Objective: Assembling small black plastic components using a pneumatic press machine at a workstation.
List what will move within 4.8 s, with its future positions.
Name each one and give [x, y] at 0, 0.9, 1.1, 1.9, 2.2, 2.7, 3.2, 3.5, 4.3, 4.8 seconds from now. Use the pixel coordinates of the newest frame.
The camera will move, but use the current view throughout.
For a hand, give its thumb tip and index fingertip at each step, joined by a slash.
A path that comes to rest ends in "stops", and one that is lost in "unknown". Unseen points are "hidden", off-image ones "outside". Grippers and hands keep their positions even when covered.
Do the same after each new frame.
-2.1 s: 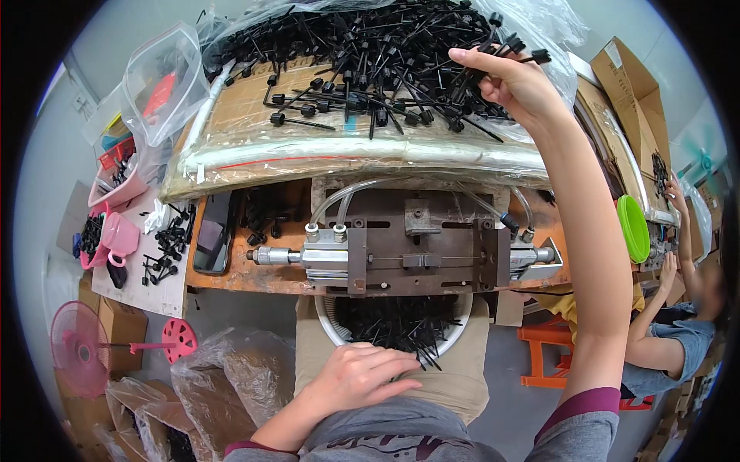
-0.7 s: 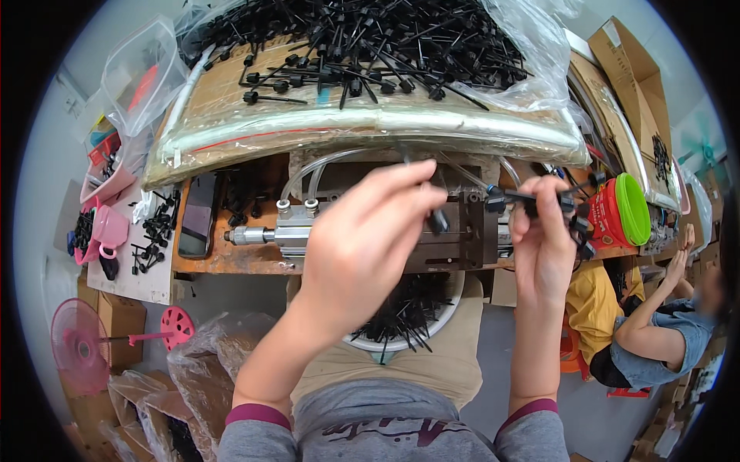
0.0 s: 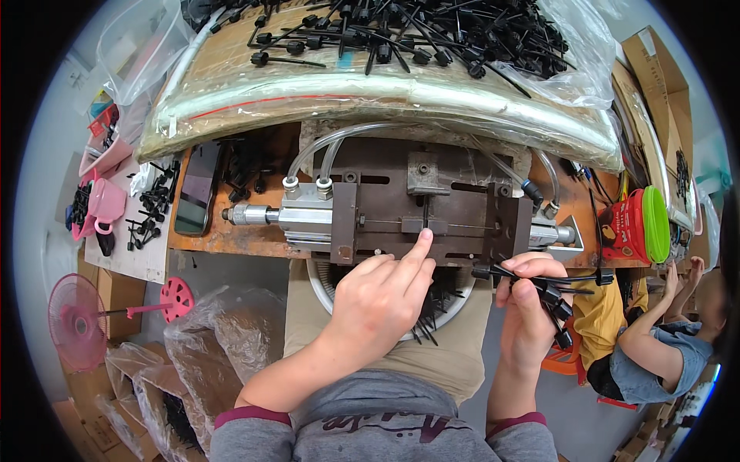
bunch of black plastic stems: [546, 291] [527, 290] [535, 283] [549, 307] [535, 319] [474, 344] [469, 326] [472, 327] [523, 304] [518, 302]
black plastic stem with knob: hidden [456, 300] [457, 319] [427, 220] [426, 219] hidden hidden hidden hidden hidden
black plastic stem with knob: hidden hidden hidden hidden hidden [453, 316] [392, 325] [400, 375] hidden hidden
black plastic stem with knob: hidden hidden hidden hidden hidden hidden [462, 342] [453, 348] [427, 219] [426, 219]
black plastic stem with knob: hidden hidden hidden hidden hidden hidden hidden hidden [508, 289] [486, 296]
left hand: [421, 284]/[423, 265] [441, 319]/[454, 289] [441, 350]/[453, 323] [429, 283]/[426, 264] [427, 283]/[425, 264] [454, 330]/[454, 293] [445, 382]/[443, 307] [440, 380]/[456, 347] [415, 286]/[421, 264] [414, 287]/[420, 267]
right hand: [512, 284]/[520, 269] [498, 288]/[492, 280] [515, 279]/[503, 273] [522, 287]/[517, 263] [492, 287]/[508, 266] [454, 293]/[464, 269] [452, 270]/[466, 249] [451, 269]/[467, 250] [494, 289]/[493, 285] [471, 294]/[474, 308]

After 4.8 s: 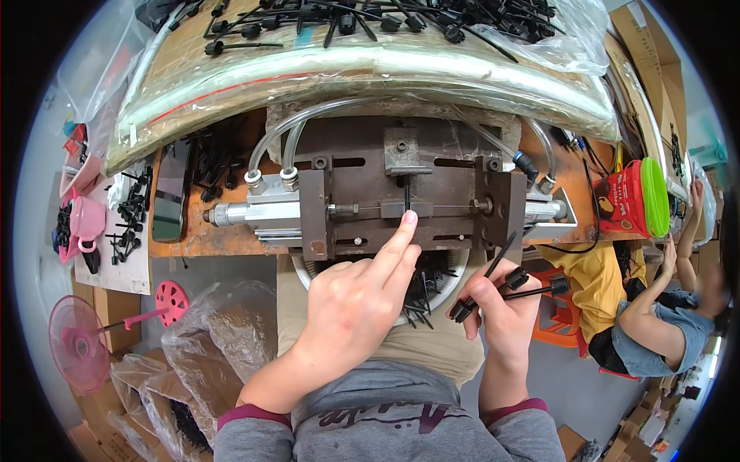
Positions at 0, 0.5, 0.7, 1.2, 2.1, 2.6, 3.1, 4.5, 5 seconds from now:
bunch of black plastic stems: [515, 286] [521, 286] [516, 291] [494, 329] hidden hidden hidden hidden hidden
black plastic stem with knob: hidden [391, 354] hidden hidden [351, 381] [368, 378] [421, 296] [348, 320] [374, 384]
black plastic stem with knob: [480, 284] [428, 248] [407, 209] [407, 215] hidden hidden hidden hidden hidden
black plastic stem with knob: hidden hidden hidden [504, 354] [441, 341] [415, 274] [411, 197] [404, 312] [414, 327]
left hand: [402, 275]/[406, 254] [413, 310]/[419, 286] [403, 280]/[404, 259] [434, 303]/[432, 268] [425, 374]/[423, 328] [407, 335]/[413, 308] [409, 268]/[410, 248] [371, 328]/[367, 304] [406, 358]/[411, 341]
right hand: [463, 280]/[467, 295] [456, 271]/[450, 271] [473, 272]/[469, 250] [467, 278]/[475, 257] [416, 236]/[423, 210] [437, 229]/[453, 202] [457, 310]/[455, 306] [405, 314]/[404, 311] [408, 330]/[412, 321]

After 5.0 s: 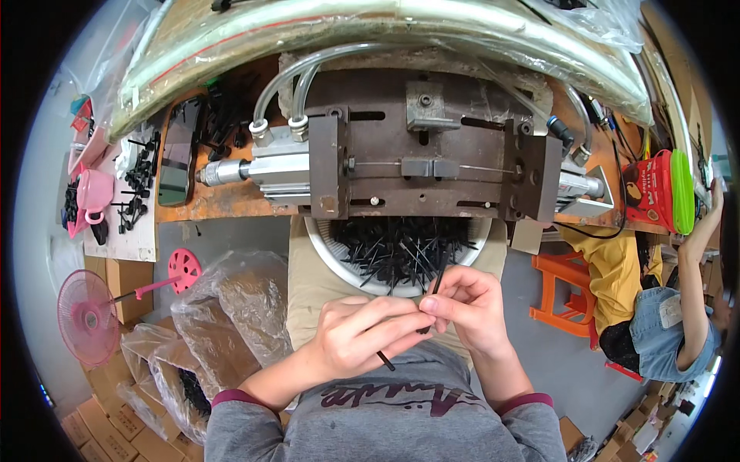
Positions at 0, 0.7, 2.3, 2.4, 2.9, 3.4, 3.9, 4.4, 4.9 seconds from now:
black plastic stem with knob: [385, 360] hidden hidden hidden [189, 21] outside stops
black plastic stem with knob: [432, 300] [435, 156] hidden hidden hidden hidden hidden hidden hidden
bunch of black plastic stems: hidden hidden outside outside outside hidden [505, 171] [515, 229] [547, 209]
black plastic stem with knob: hidden hidden hidden hidden hidden hidden [433, 244] [451, 295] [450, 317]
left hand: [421, 334]/[428, 315] [430, 236]/[430, 218] [150, 61]/[168, 33] [158, 46]/[168, 26] [197, 15]/[183, 3] [283, 79]/outside [430, 290]/[445, 213] [444, 308]/[437, 269] [428, 359]/[436, 331]
right hand: [426, 302]/[430, 294] [480, 272]/[474, 267] outside outside outside outside [513, 164]/[501, 152] [530, 210]/[512, 204] [565, 194]/[546, 186]

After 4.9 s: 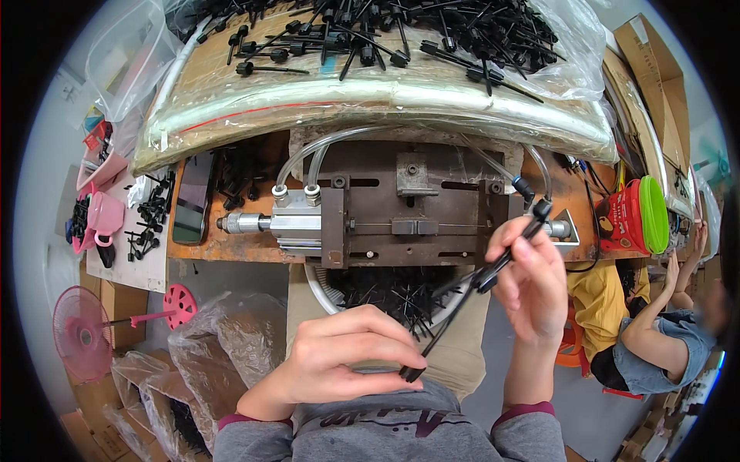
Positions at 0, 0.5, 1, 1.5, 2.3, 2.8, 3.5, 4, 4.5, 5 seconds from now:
bunch of black plastic stems: [509, 254] [545, 264] [517, 276] [491, 244] [486, 292] hidden hidden hidden hidden hidden
black plastic stem with knob: [430, 344] [416, 224] [418, 220] hidden hidden hidden hidden hidden hidden hidden
black plastic stem with knob: hidden hidden [494, 321] [435, 279] [414, 240] hidden hidden hidden hidden hidden
black plastic stem with knob: hidden hidden hidden hidden [470, 312] [417, 235] [414, 226] hidden hidden hidden
black plastic stem with knob: hidden hidden hidden hidden hidden [522, 276] [483, 271] [416, 218] [418, 216] hidden
black plastic stem with knob: hidden hidden hidden hidden hidden hidden hidden hidden [444, 59] [415, 219]
left hand: [414, 381]/[418, 356] [412, 283]/[417, 265] [411, 285]/[417, 267] [434, 329]/[434, 300] [436, 325]/[433, 295] [421, 306]/[421, 282] [421, 300]/[423, 268] [424, 55]/[430, 39] [432, 79]/[418, 59] [401, 299]/[406, 272]
right hand: [523, 240]/[507, 236] [547, 266]/[563, 252] [493, 282]/[510, 278] [479, 272]/[486, 267] [467, 290]/[499, 263] [535, 281]/[514, 253] [470, 298]/[487, 280] [416, 287]/[418, 274] [426, 284]/[421, 266] [512, 76]/[498, 60]

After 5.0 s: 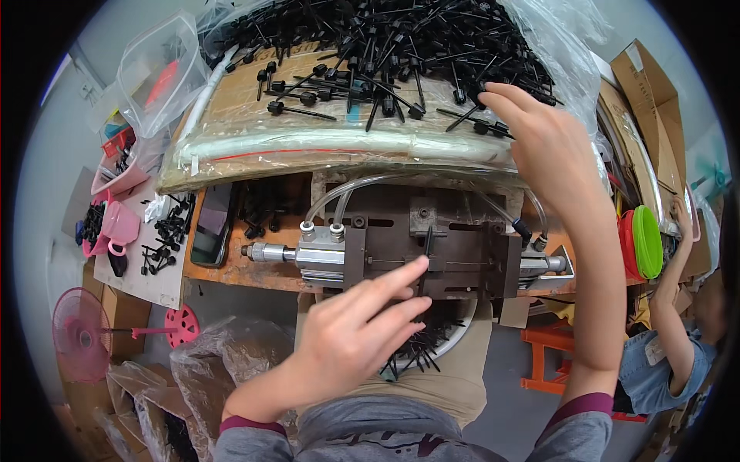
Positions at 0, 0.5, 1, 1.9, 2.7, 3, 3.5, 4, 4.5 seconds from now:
bunch of black plastic stems: [490, 127] [481, 120] [525, 141] [519, 320] [506, 279] hidden hidden hidden hidden
black plastic stem with knob: hidden hidden hidden hidden hidden [507, 316] [470, 326] [443, 307] [442, 325]
left hand: [411, 327]/[418, 302] [422, 318]/[423, 303] [430, 321]/[429, 300] [423, 317]/[427, 298] [421, 334]/[422, 315] [421, 314]/[422, 298] [437, 349]/[449, 328] [428, 362]/[437, 339] [424, 374]/[430, 352]
right hand: [513, 127]/[501, 112] [488, 121]/[480, 107] [520, 142]/[507, 137] [489, 323]/[507, 308] [497, 302]/[499, 289] [501, 312]/[496, 302] [465, 315]/[467, 322] [456, 263]/[432, 266] [458, 287]/[438, 297]

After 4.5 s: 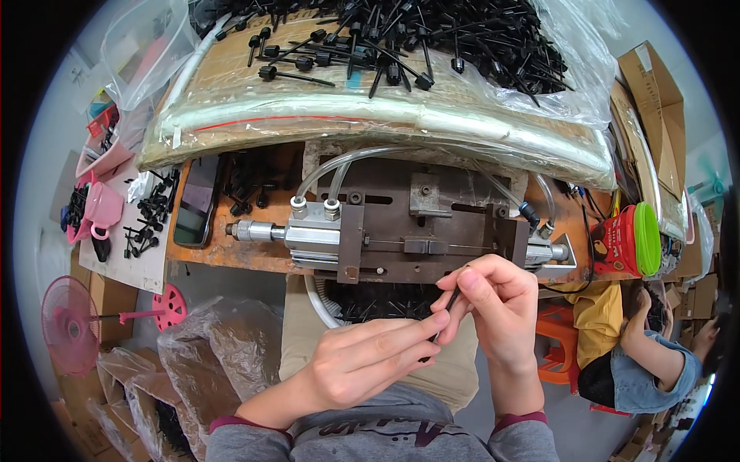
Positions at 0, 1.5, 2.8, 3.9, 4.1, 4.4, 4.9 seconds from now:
black plastic stem with knob: [445, 314] [432, 233] hidden hidden hidden hidden hidden
bunch of black plastic stems: hidden [496, 65] [501, 290] [502, 304] [517, 305] [515, 317] [495, 304]
black plastic stem with knob: hidden hidden hidden [443, 326] [428, 245] [426, 238] [426, 258]
left hand: [423, 365]/[431, 343] [422, 299]/[424, 286] [419, 322]/[429, 298] [431, 343]/[448, 323] [415, 310]/[424, 291] [416, 303]/[424, 285] [447, 357]/[460, 324]
right hand: [465, 274]/[442, 283] [474, 56]/[481, 57] [482, 288]/[492, 276] [467, 308]/[471, 290] [489, 305]/[494, 283] [492, 312]/[501, 299] [458, 320]/[467, 309]

